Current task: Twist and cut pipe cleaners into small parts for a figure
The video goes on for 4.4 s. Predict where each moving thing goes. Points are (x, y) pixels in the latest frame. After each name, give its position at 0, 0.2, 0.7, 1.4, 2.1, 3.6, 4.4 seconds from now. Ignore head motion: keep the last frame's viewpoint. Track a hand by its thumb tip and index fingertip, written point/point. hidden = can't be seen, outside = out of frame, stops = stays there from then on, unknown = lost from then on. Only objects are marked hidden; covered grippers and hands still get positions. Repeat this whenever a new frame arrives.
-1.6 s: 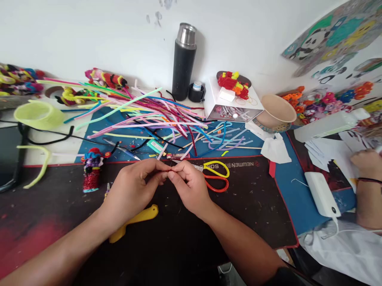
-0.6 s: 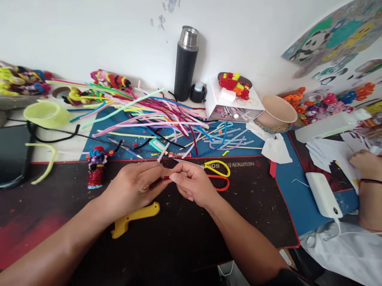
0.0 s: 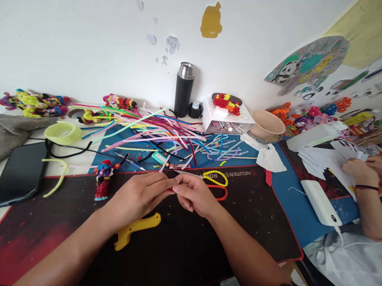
small red pipe cleaner coil: (171, 189) (168, 189) (167, 185) (171, 185) (173, 186) (171, 179) (170, 180)
left hand: (169, 189)/(181, 183) (170, 187)/(177, 186) (169, 183)/(173, 186) (169, 185)/(175, 185) (172, 182)/(175, 186) (173, 180)/(171, 179) (173, 181)/(170, 180)
right hand: (171, 186)/(173, 188) (171, 187)/(171, 189) (171, 188)/(167, 187) (173, 183)/(177, 187) (173, 185)/(178, 188) (175, 176)/(175, 181) (172, 180)/(174, 184)

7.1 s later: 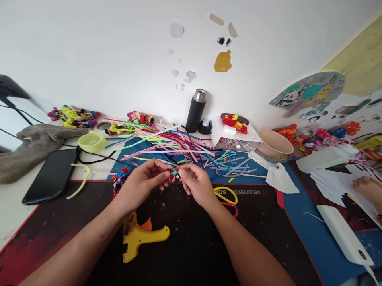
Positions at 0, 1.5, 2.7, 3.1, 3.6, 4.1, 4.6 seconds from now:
left hand: (173, 172)/(168, 170) (178, 180)/(173, 181) (178, 179)/(172, 180) (179, 179)/(172, 181) (176, 179)/(173, 177) (172, 181)/(170, 181) (169, 176)/(165, 173)
right hand: (178, 170)/(176, 173) (176, 176)/(178, 180) (175, 177)/(175, 180) (174, 179)/(176, 182) (175, 178)/(178, 181) (176, 177)/(176, 181) (178, 174)/(180, 178)

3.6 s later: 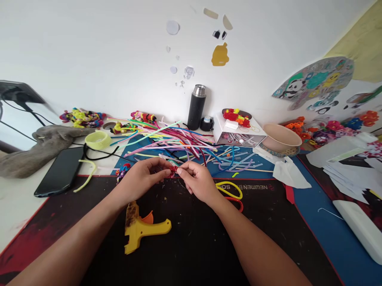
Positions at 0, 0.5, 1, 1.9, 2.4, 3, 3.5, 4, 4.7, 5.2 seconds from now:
small red pipe cleaner coil: (175, 169) (174, 172) (176, 167) (176, 166) (175, 167) (174, 167) (176, 166) (176, 170) (176, 167) (181, 163)
small red pipe cleaner coil: (172, 172) (170, 176) (170, 175) (169, 173) (174, 173) (173, 173) (173, 173) (174, 174) (173, 172) (173, 187)
left hand: (176, 171)/(174, 170) (172, 173)/(171, 174) (169, 167)/(165, 166) (173, 172)/(171, 165) (177, 173)/(176, 164) (178, 169)/(173, 165) (180, 172)/(178, 165) (179, 171)/(177, 165) (175, 170)/(172, 164) (176, 182)/(175, 178)
right hand: (175, 170)/(178, 174) (176, 170)/(177, 174) (178, 166)/(181, 171) (179, 165)/(181, 171) (177, 166)/(178, 172) (175, 168)/(176, 170) (177, 166)/(180, 171) (176, 167)/(179, 172) (181, 163)/(179, 169) (184, 160)/(185, 166)

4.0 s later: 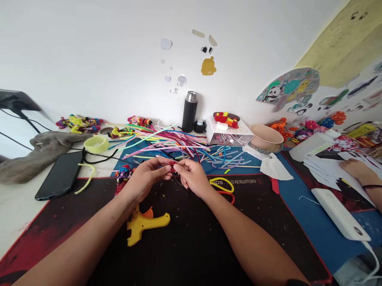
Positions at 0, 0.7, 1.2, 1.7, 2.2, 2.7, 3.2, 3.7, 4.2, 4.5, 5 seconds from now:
small red pipe cleaner coil: (173, 167) (173, 164) (177, 160) (173, 165) (171, 170) (169, 180) stops
small red pipe cleaner coil: (171, 171) (170, 169) (171, 184) (168, 190) stops
bunch of colorful pipe cleaners: (166, 142) (166, 142) (166, 142) (166, 142) (166, 142) (166, 142) (166, 142) (166, 142) (172, 142) (173, 129) (175, 128)
left hand: (175, 168)/(173, 163) (172, 166)/(169, 162) (173, 179)/(172, 175) (167, 181)/(168, 176) (172, 172)/(171, 171) (168, 180)/(168, 181) (169, 178)/(167, 183) (166, 154)/(167, 151) (176, 143)/(183, 137) (178, 127)/(176, 126) (180, 123)/(175, 123)
right hand: (173, 165)/(176, 170) (177, 160)/(176, 167) (180, 158)/(181, 164) (175, 162)/(177, 168) (171, 167)/(173, 173) (180, 159)/(177, 164) (172, 166)/(170, 172) (170, 169)/(168, 176) (183, 157)/(179, 162) (177, 163)/(172, 168) (173, 166)/(170, 171)

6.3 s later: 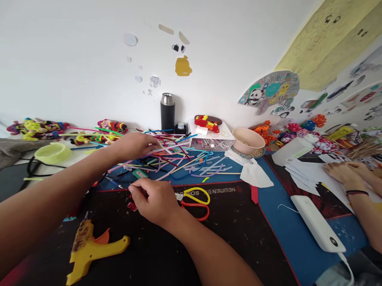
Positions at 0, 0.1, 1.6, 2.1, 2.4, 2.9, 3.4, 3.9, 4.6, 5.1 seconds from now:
long dark red pipe cleaner: hidden (170, 138) hidden (151, 121) (153, 137) (162, 162) (163, 170) (165, 162) (162, 172) (161, 173)
bunch of colorful pipe cleaners: (156, 147) (156, 148) (146, 146) stops
short pale green pipe cleaner piece: hidden hidden hidden (102, 119) (110, 133) (127, 166) (126, 147) hidden hidden hidden
right hand: (130, 188)/(129, 192) (129, 188)/(128, 193) (125, 197)/(126, 199) (125, 197)/(125, 199) (134, 182)/(133, 186) (151, 161)/(144, 168) (136, 175)/(139, 182) (164, 156)/(161, 161) (141, 175)/(144, 182) (140, 178)/(141, 185)

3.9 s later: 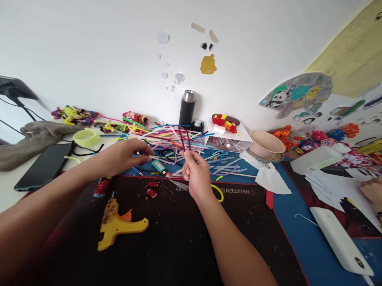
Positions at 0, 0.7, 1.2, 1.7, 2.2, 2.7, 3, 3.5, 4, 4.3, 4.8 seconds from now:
small red pipe cleaner coil: (153, 184) (153, 184) (152, 181) (138, 161) (141, 165) (150, 181) hidden hidden hidden hidden hidden
small red pipe cleaner coil: (152, 193) (152, 193) (152, 193) (152, 193) (152, 193) (152, 193) (152, 193) (142, 169) (145, 173) stops
long dark red pipe cleaner: (186, 155) (181, 164) (179, 165) (177, 167) (176, 171) (180, 169) (179, 169) (170, 176) (167, 177) stops
left hand: (153, 156)/(152, 156) (149, 182)/(154, 183) (151, 183)/(151, 184) (142, 165)/(141, 163) (144, 166)/(143, 165) (147, 182)/(149, 183) (150, 190)/(154, 190) (145, 169)/(144, 164) (147, 172)/(150, 170) (147, 168)/(148, 172) (145, 168)/(145, 171)
right hand: (185, 149)/(181, 155) (162, 165)/(163, 172) (161, 168)/(161, 174) (159, 171)/(158, 175) (151, 180)/(151, 180) (158, 171)/(158, 172) (157, 173)/(157, 176) (150, 178)/(151, 186) (146, 182)/(148, 192) stops

